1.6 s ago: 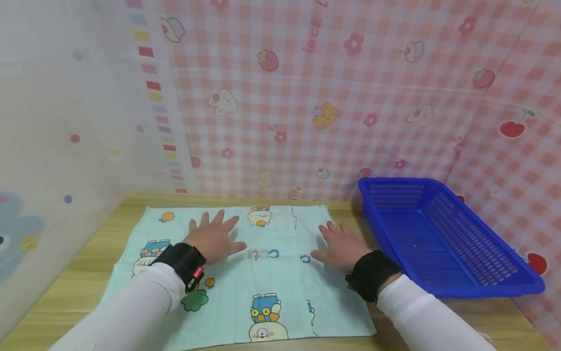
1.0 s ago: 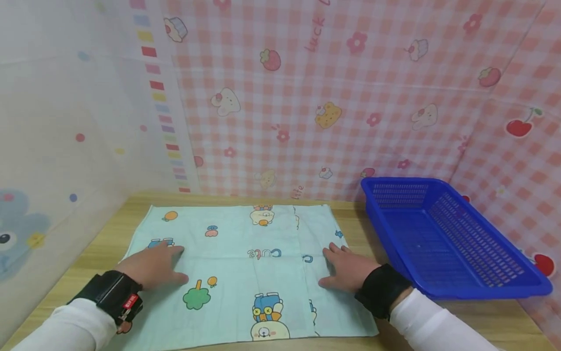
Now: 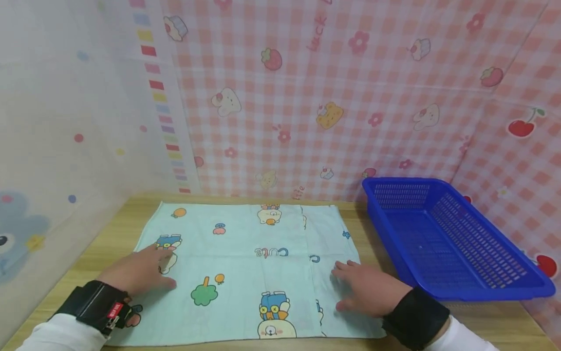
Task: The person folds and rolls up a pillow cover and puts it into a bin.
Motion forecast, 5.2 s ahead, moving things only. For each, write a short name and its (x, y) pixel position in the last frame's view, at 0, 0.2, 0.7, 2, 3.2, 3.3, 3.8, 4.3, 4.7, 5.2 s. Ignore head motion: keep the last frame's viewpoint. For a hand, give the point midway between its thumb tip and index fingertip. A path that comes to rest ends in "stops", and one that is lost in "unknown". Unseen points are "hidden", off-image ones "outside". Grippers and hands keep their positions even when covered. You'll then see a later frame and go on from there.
left hand: (183, 263) (180, 265) (174, 283) (134, 311) (128, 292) (127, 293) (119, 289) (122, 287) (120, 280) (121, 269)
right hand: (330, 285) (337, 299) (346, 309) (363, 317) (360, 295) (361, 293) (360, 289) stops

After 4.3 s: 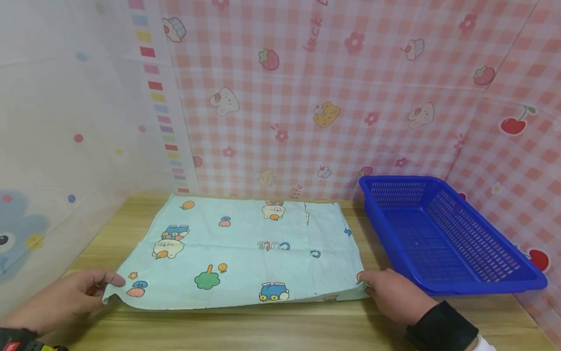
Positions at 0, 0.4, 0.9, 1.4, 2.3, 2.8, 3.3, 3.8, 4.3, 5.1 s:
mint cartoon-print pillow cover: (252, 253) (252, 251) (251, 250) (249, 246) (240, 251) (236, 257) (234, 253) (236, 251) (238, 250) (242, 251)
left hand: (122, 286) (120, 279) (121, 268) (116, 243) (101, 248) (100, 243) (108, 227) (117, 222) (120, 218) (136, 219)
right hand: (357, 284) (358, 285) (358, 284) (359, 271) (364, 257) (366, 236) (357, 223) (353, 220) (351, 217) (348, 219)

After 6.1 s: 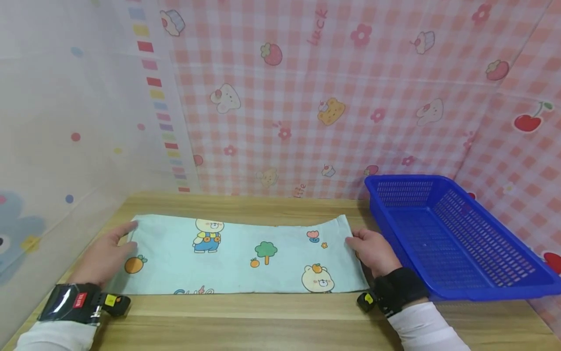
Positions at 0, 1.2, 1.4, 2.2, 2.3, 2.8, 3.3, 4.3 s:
left hand: (141, 227) (136, 241) (135, 240) (135, 242) (135, 242) (132, 243) (131, 241) (227, 281)
right hand: (343, 233) (345, 242) (345, 243) (346, 249) (345, 249) (346, 250) (347, 252) (281, 286)

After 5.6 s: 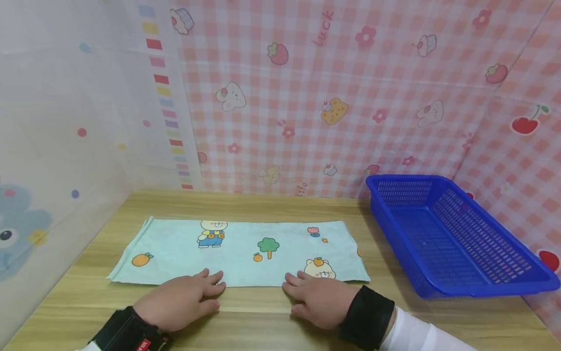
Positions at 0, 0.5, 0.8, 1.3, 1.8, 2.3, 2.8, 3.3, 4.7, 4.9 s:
mint cartoon-print pillow cover: (245, 253) (245, 253) (245, 253) (245, 253) (245, 253) (245, 251) (251, 248) (258, 244) stops
left hand: (226, 291) (190, 286) (169, 278) (161, 265) (161, 264) (162, 263) (171, 262) (180, 265) (166, 248) (164, 240)
right hand: (283, 294) (312, 292) (330, 290) (333, 286) (332, 282) (330, 271) (329, 263) (332, 255) (222, 292) (224, 294)

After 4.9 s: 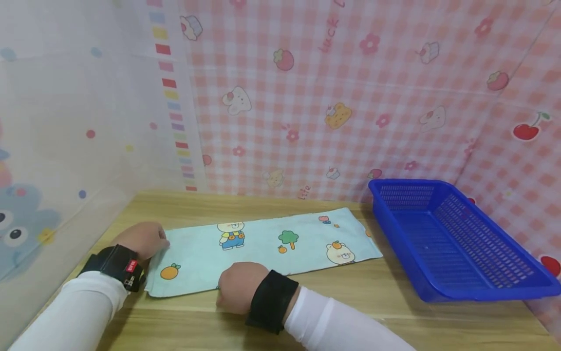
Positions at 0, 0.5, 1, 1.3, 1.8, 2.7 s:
mint cartoon-print pillow cover: (264, 250) (264, 249) (264, 249) (273, 248) (278, 248) (280, 246)
left hand: (169, 241) (170, 236) (170, 237) (183, 234) (190, 234) (190, 230)
right hand: (229, 294) (170, 296) (164, 296) (171, 297) (183, 302) (186, 289)

